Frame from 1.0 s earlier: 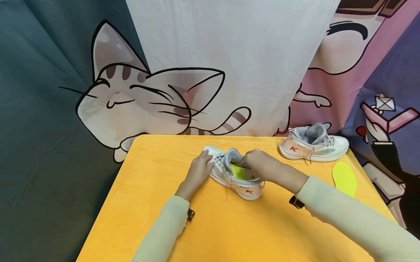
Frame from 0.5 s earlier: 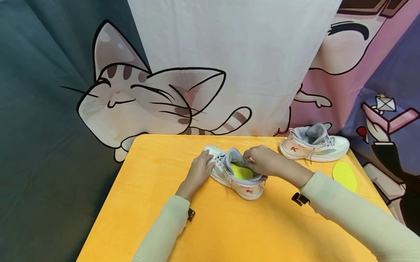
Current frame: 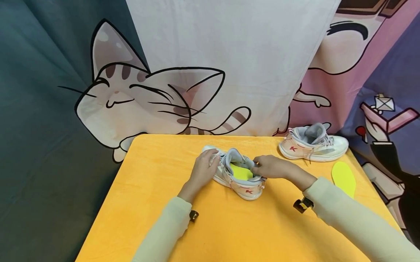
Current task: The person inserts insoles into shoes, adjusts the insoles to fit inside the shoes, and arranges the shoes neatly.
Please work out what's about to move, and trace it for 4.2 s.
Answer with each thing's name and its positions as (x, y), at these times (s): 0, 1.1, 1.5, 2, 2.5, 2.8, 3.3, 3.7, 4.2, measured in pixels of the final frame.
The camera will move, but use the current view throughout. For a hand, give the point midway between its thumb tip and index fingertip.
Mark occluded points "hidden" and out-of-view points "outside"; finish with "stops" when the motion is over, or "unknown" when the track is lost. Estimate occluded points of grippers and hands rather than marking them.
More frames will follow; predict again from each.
neon yellow insole: (241, 172) (247, 167) stops
left hand: (220, 155) (232, 157) (235, 160) (222, 170) stops
right hand: (251, 170) (253, 156) (254, 155) (251, 148) (247, 160) (246, 163) (246, 164) (242, 165) (241, 166)

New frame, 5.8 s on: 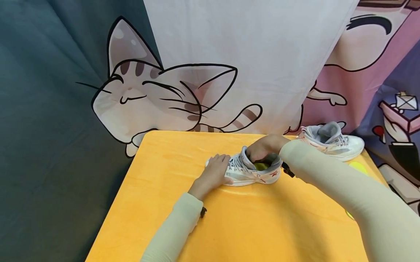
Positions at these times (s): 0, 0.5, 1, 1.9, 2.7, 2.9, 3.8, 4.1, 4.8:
neon yellow insole: (261, 166) hidden hidden (261, 167) (261, 168) (257, 169) (241, 170) stops
left hand: (231, 169) (231, 169) (231, 169) (239, 165) (246, 161) (242, 159) (242, 150) (242, 150) (231, 168)

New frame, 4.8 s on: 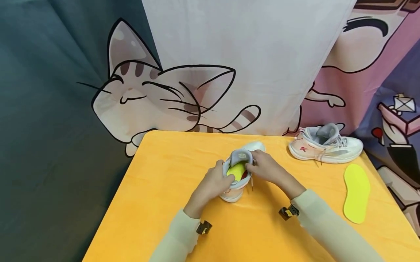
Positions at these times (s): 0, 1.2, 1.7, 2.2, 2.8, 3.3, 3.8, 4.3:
white and pink sneaker: (240, 170) (237, 168) (238, 169) (238, 169) (232, 171) stops
neon yellow insole: (236, 171) (230, 165) stops
left hand: (228, 168) (223, 154) stops
right hand: (247, 161) (246, 154) (232, 145) (224, 157) (225, 162) stops

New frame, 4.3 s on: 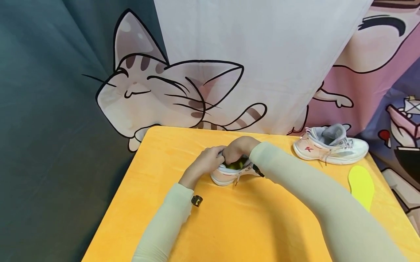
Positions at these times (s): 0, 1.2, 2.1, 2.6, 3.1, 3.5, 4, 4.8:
white and pink sneaker: (236, 170) (241, 166) (246, 165) (237, 155) (224, 154) (210, 152) (203, 151) (201, 150)
neon yellow insole: (235, 165) (235, 165) (236, 164) (231, 157) (221, 154) (209, 151) (201, 150) (198, 150)
left hand: (226, 152) (224, 147) (227, 154) (220, 151) (211, 154) (198, 152) (189, 151) (185, 150)
right hand: (230, 163) (250, 171) (234, 176) (235, 170) (225, 162) (214, 157) (205, 156) (205, 149)

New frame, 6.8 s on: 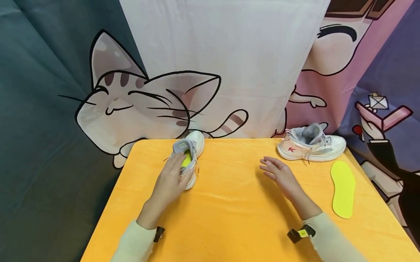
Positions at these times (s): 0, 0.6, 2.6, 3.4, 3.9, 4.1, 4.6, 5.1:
white and pink sneaker: (311, 144) (311, 144) (305, 146) (273, 156) (257, 162) (255, 163) (254, 167) (253, 167)
left hand: (189, 163) (212, 173) (255, 168) (261, 153) (248, 165) (246, 168) (244, 169) (244, 158)
right hand: (266, 159) (309, 156) (311, 150) (284, 163) (270, 170) (268, 170) (267, 169) (265, 156)

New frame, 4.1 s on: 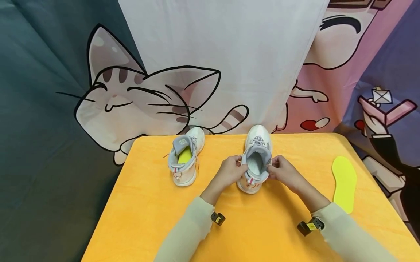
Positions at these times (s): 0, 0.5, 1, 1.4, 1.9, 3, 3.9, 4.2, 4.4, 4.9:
left hand: (246, 164) (244, 166) (244, 154) (247, 155) (247, 156) (257, 179) stops
right hand: (269, 167) (267, 165) (265, 153) (263, 155) (257, 150) (254, 143) (252, 142) (255, 149) (260, 152) (264, 144)

